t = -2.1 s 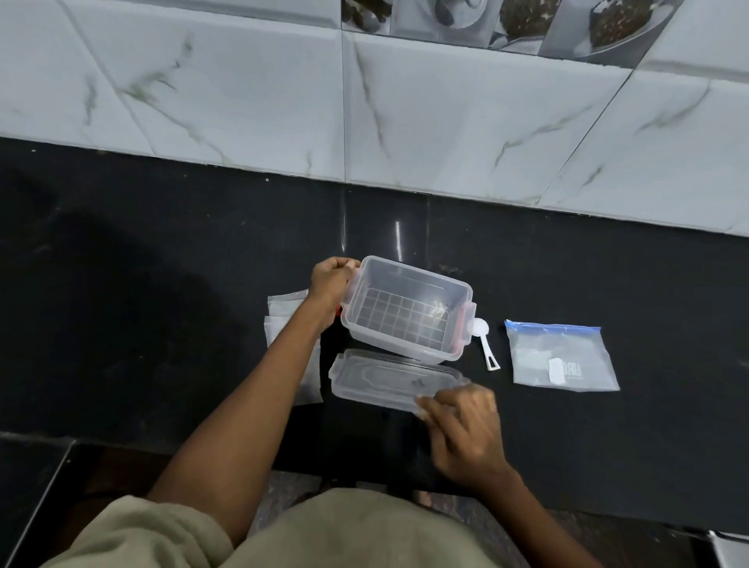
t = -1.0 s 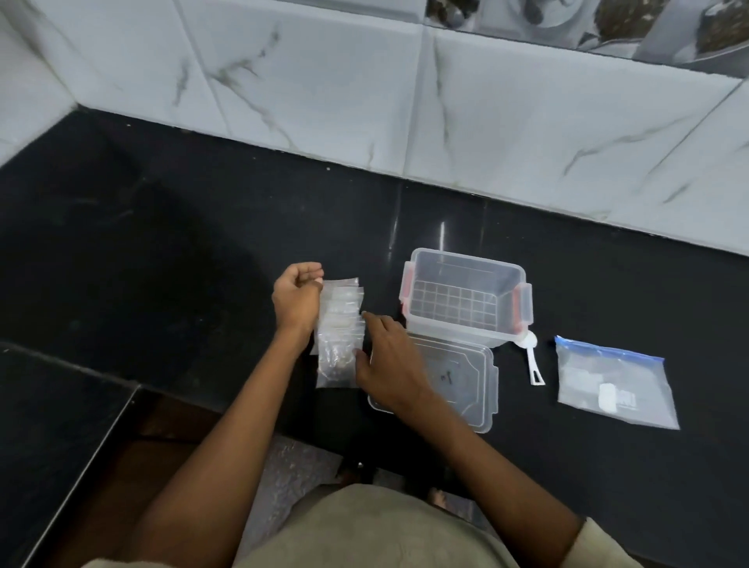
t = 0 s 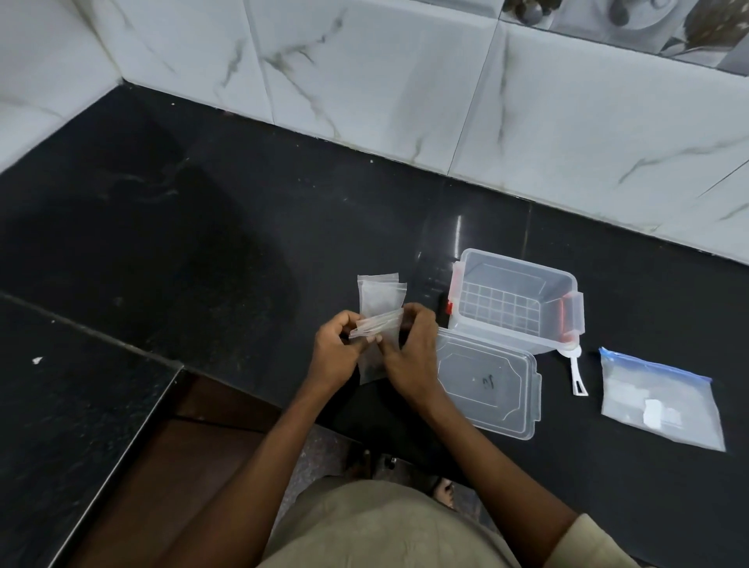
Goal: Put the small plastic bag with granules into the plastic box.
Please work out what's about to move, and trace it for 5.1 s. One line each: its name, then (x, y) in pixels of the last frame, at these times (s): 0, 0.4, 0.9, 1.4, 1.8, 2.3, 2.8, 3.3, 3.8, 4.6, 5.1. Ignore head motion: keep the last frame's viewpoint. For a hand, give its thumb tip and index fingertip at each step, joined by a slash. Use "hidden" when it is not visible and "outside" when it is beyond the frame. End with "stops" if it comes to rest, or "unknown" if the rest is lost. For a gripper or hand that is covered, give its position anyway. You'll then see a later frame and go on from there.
bunch of small granule bags: (377, 341) (375, 343) (432, 310) (492, 294) (480, 297) (473, 298) (481, 301) stops
bunch of small granule bags: (380, 297) (380, 297) (380, 297) (380, 297) (380, 297) (380, 297) (380, 297) (379, 296) (387, 298) (539, 292) (519, 308)
left hand: (375, 337)/(369, 331) (362, 320)/(364, 321) (419, 279)/(420, 281) (463, 304)/(476, 284) (465, 307)/(480, 293) (467, 307)/(481, 295) (464, 292)/(478, 281) (385, 313)/(353, 285) (383, 293)/(386, 287) (507, 283)/(507, 283) (507, 312)/(487, 331)
right hand: (381, 336)/(400, 310) (384, 333)/(385, 332) (444, 305)/(449, 317) (505, 296)/(502, 303) (484, 303)/(492, 301) (458, 313)/(466, 287) (480, 287)/(471, 276) (384, 321)/(399, 281) (398, 303)/(399, 292) (554, 287)/(559, 290) (530, 301)/(530, 290)

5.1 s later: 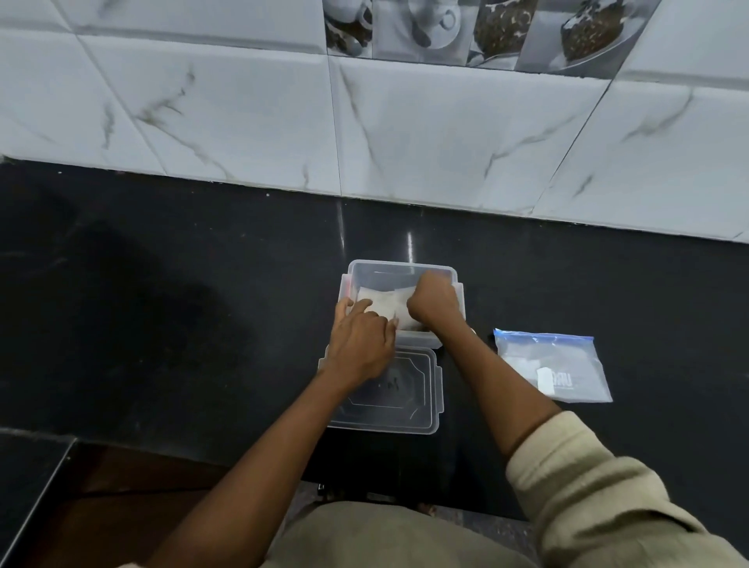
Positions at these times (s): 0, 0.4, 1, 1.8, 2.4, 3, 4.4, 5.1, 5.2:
clear plastic box with red latches: (403, 303) (403, 303) (403, 303) (403, 303) (403, 303) (403, 303) (403, 303) (395, 355) (395, 355)
clear plastic lid: (383, 389) (383, 389) (383, 389) (379, 387) (373, 387) (387, 326) (409, 304) (395, 359) (395, 358)
left hand: (389, 315)/(382, 336) (389, 318)/(383, 338) (394, 316)/(387, 326) (335, 380)/(324, 360) (300, 378)/(304, 366) (303, 325)/(306, 307) (348, 302)/(347, 284) (334, 340)/(338, 341) (335, 337)/(337, 339)
right hand: (417, 299)/(418, 289) (407, 299)/(423, 269) (413, 309)/(413, 303) (429, 395)/(425, 381) (437, 390)/(431, 385) (460, 335)/(464, 337) (464, 307)/(466, 296) (452, 364)/(451, 356) (451, 361)/(453, 350)

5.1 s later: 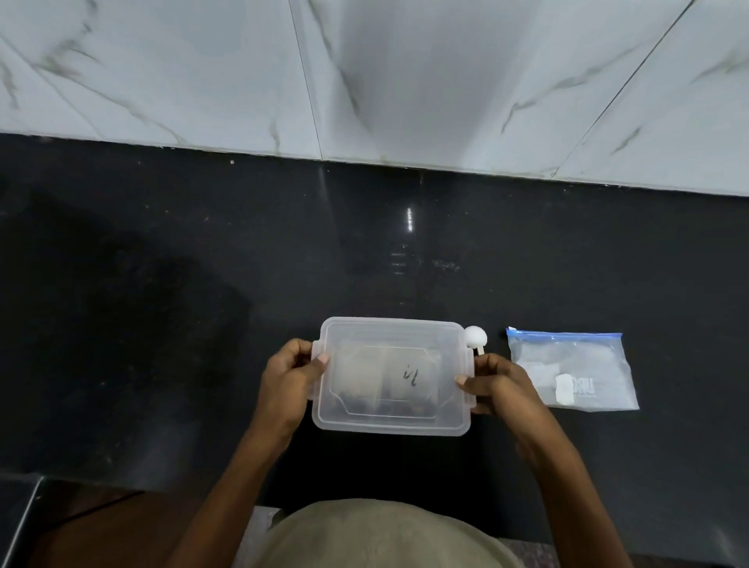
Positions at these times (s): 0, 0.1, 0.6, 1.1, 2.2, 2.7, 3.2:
clear plastic box with red latches: (393, 376) (393, 376) (391, 377) (394, 370) (401, 284) stops
clear plastic lid: (393, 376) (393, 375) (391, 374) (394, 367) (402, 280) stops
white plastic measuring spoon: (477, 344) (477, 344) (477, 344) (477, 344) (471, 339) (476, 326) (482, 314)
zip bag with blue seal: (571, 370) (571, 370) (571, 370) (571, 370) (571, 370) (571, 370) (576, 342)
left hand: (321, 360)/(325, 360) (321, 356)/(324, 358) (323, 356)/(317, 358) (325, 357)/(317, 368) (390, 299)/(379, 249) (412, 327)/(407, 284) (416, 324)/(408, 282)
right hand: (460, 384)/(459, 373) (459, 381)/(460, 366) (453, 381)/(460, 367) (466, 376)/(474, 363) (498, 314)/(514, 280) (477, 322)/(491, 287) (519, 314)/(542, 283)

